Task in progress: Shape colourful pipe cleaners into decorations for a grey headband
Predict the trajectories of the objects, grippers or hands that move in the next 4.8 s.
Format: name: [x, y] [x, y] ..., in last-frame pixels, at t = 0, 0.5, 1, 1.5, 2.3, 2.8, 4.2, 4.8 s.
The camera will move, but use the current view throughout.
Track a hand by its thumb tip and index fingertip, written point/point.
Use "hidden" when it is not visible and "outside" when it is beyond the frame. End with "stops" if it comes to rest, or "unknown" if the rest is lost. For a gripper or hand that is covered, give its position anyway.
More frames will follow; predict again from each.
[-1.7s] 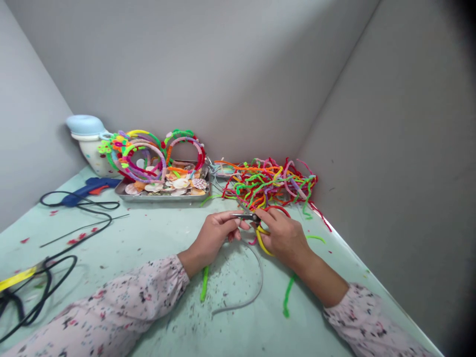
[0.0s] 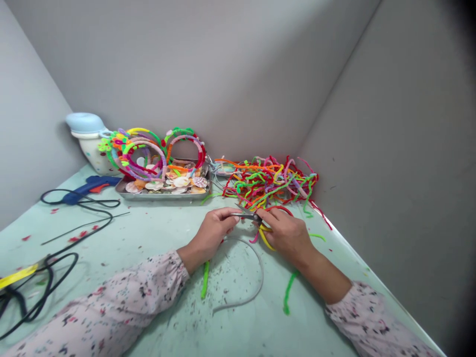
right hand: [265, 222]/[257, 213] [267, 221]/[257, 214] [268, 222]/[258, 216] [263, 225]/[256, 217] [253, 231]/[255, 216] stops

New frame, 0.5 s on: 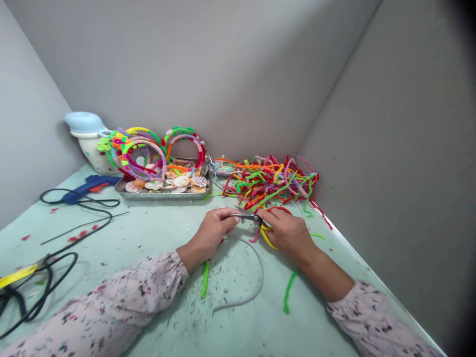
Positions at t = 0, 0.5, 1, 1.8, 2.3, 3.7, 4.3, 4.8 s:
right hand: [267, 220]/[257, 214] [268, 221]/[258, 216] [263, 224]/[256, 216] [253, 230]/[255, 215] stops

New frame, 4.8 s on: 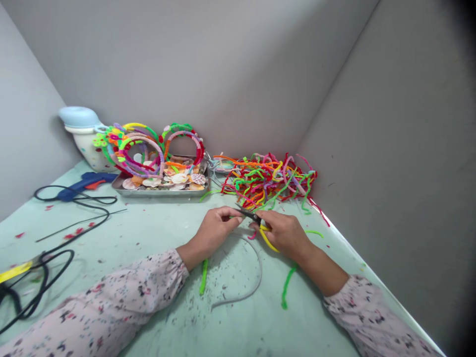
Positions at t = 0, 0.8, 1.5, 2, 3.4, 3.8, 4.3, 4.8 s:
yellow and red handled scissors: [260, 223] [286, 207] [306, 195] [321, 191] [271, 214] [275, 212] [276, 211] [280, 209]
green and pink twisted pipe cleaner: [263, 207] [258, 213] [266, 206] [270, 205] [243, 257] [232, 248] [228, 248] [229, 253]
left hand: [243, 219]/[245, 219] [249, 224]/[248, 228] [244, 219]/[243, 227] [243, 215]/[241, 224] [256, 225]/[253, 230] [254, 228]/[250, 224] [249, 226]/[249, 230] [253, 226]/[250, 227]
right hand: [255, 226]/[254, 217] [268, 206]/[278, 197] [290, 192]/[299, 189] [303, 186]/[314, 186] [255, 213]/[259, 205] [259, 211]/[264, 202] [260, 211]/[266, 202] [264, 208]/[271, 201]

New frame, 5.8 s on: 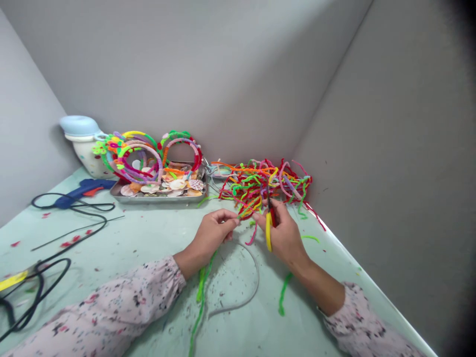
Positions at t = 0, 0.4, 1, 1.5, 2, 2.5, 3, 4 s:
yellow and red handled scissors: [269, 216] [251, 225] stops
right hand: [257, 217]/[263, 203] [253, 233]/[248, 215] [254, 232]/[248, 215] [254, 231]/[248, 215] [253, 230]/[249, 216] [257, 229]/[250, 218] [252, 230]/[248, 218] [248, 232]/[250, 218]

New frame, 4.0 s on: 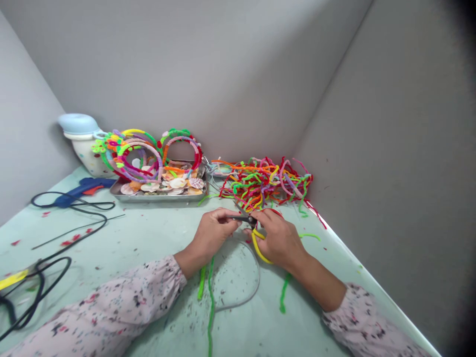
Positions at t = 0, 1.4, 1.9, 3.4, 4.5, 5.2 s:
yellow and red handled scissors: [254, 226] [274, 212] [284, 210] [253, 225] stops
left hand: [240, 222]/[243, 217] [246, 224]/[248, 223] [249, 229]/[251, 230] [235, 219]/[241, 216] stops
right hand: [249, 230]/[250, 216] [259, 210]/[263, 205] [263, 209]/[272, 203] [255, 228]/[249, 216] [261, 229]/[251, 217] [251, 228]/[251, 217]

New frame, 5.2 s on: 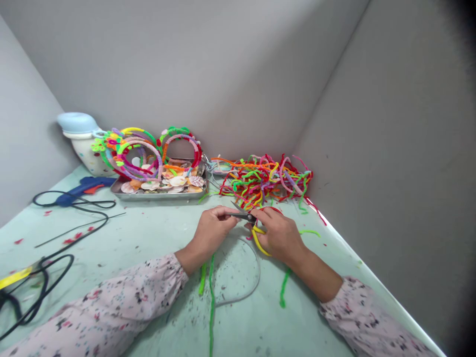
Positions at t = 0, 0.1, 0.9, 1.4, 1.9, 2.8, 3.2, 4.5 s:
yellow and red handled scissors: [254, 223] [254, 223] [260, 219] [280, 209] [281, 211] [254, 223] stops
green and pink twisted pipe cleaner: [211, 268] [211, 268] [212, 267] [218, 268] [222, 261] [211, 271] stops
left hand: [238, 219]/[242, 214] [238, 220]/[242, 215] [240, 217]/[240, 215] [255, 230]/[254, 230] [257, 236]/[256, 235] [235, 219]/[239, 215] [236, 220]/[242, 214] [236, 217]/[239, 217]
right hand: [251, 225]/[251, 215] [251, 225]/[250, 215] [252, 222]/[253, 213] [261, 209]/[269, 202] [262, 211]/[270, 204] [253, 225]/[248, 213] stops

